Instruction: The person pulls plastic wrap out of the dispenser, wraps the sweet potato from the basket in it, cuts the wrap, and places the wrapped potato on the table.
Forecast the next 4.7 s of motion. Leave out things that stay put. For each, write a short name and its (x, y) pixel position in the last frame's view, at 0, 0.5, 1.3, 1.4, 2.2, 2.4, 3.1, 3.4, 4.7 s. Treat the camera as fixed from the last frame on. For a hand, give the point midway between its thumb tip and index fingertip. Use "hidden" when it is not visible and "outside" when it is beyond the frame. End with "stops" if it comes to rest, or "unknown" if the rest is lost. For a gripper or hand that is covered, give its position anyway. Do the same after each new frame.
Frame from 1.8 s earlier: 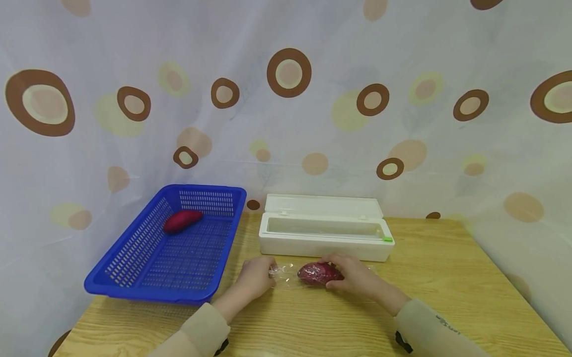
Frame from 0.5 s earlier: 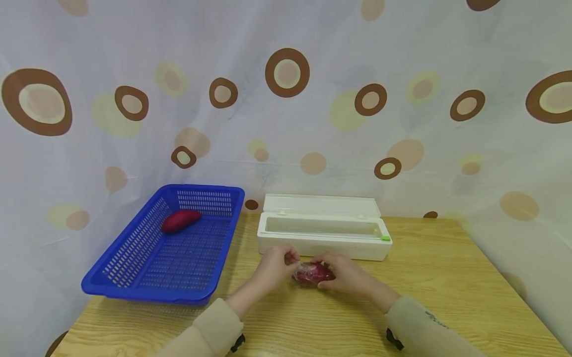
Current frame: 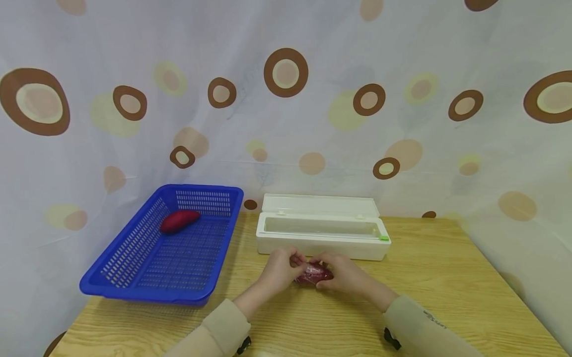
left hand: (312, 262) (307, 265) (311, 262) (311, 262) (296, 264) (300, 269) (303, 272) (302, 267) (300, 272)
right hand: (319, 270) (319, 270) (320, 259) (318, 260) (318, 264) (318, 264) (317, 266) (318, 266) (344, 269)

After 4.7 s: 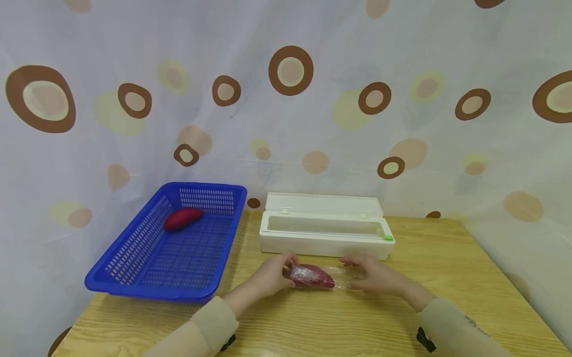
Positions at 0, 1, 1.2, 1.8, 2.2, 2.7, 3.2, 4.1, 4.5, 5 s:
left hand: (303, 271) (302, 271) (303, 270) (307, 269) (310, 268) (311, 269) (312, 269) (313, 268) (317, 262) (318, 262)
right hand: (347, 269) (360, 268) (360, 266) (352, 260) (344, 259) (335, 264) (331, 266) (325, 268) stops

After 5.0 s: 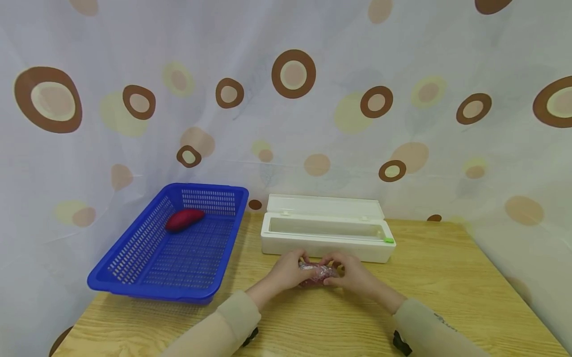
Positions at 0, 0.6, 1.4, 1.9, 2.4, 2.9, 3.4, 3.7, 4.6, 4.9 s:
purple sweet potato in plastic wrap: (318, 273) (319, 274) (317, 275) (315, 277) (314, 276) (312, 276) (313, 275) (314, 276) (327, 276) (345, 270)
right hand: (326, 269) (335, 267) (336, 272) (334, 272) (333, 270) (324, 271) (322, 266) (321, 267) (333, 270) (350, 264)

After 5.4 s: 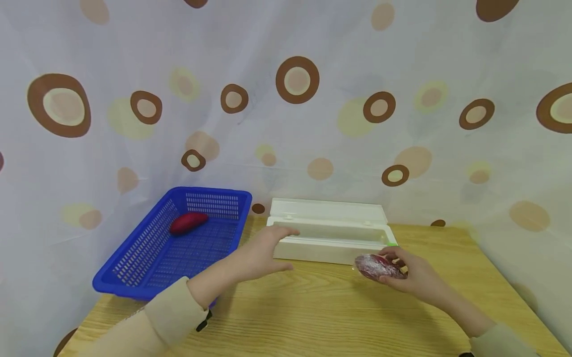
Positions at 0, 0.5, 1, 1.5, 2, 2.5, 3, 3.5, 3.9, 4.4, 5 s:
purple sweet potato in plastic wrap: (378, 268) (413, 260) (426, 259) (423, 264) (417, 268) (417, 269) (423, 273) stops
left hand: (304, 246) (292, 224) (292, 219) (292, 229) (293, 237) (290, 238) (289, 236) stops
right hand: (381, 262) (412, 256) (424, 257) (422, 261) (417, 264) (415, 263) (397, 240) (380, 240) (380, 244) (380, 243) (379, 238)

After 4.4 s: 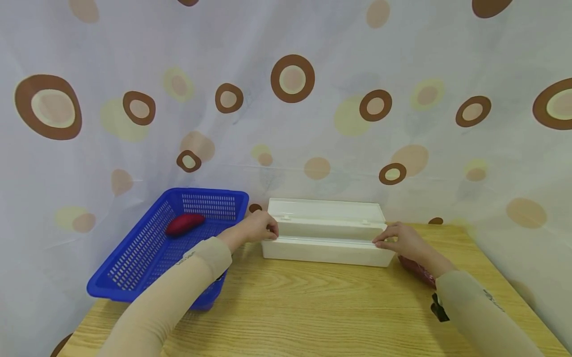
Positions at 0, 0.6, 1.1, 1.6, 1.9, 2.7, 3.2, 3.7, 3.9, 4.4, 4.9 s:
clear plastic wrap sheet: (325, 239) (325, 238) (325, 234) (326, 231) (327, 229) (327, 224) (328, 222) (329, 218) (329, 216) stops
left hand: (284, 236) (285, 233) (285, 228) (284, 222) (284, 219) (284, 211) (284, 206) (284, 201) (283, 198) (283, 194) (283, 190)
right hand: (378, 242) (376, 237) (376, 232) (378, 230) (380, 226) (383, 219) (386, 215) (387, 210) (387, 207) (388, 204) (390, 201)

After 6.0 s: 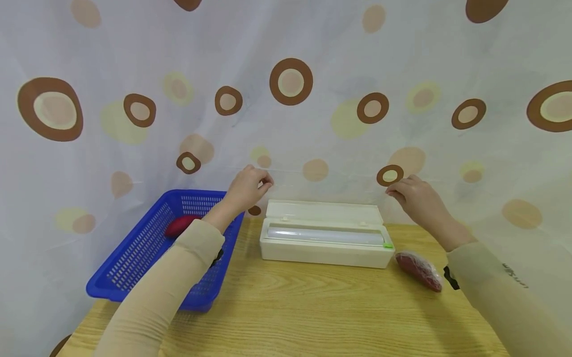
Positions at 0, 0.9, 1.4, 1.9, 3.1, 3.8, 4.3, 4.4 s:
clear plastic wrap sheet: (327, 208) (327, 207) (327, 207) (327, 204) (328, 198) stops
left hand: (280, 185) (280, 184) (279, 183) (279, 177) (278, 168) (278, 165) unknown
right hand: (391, 194) (391, 193) (390, 191) (392, 186) (394, 176) (396, 171) stops

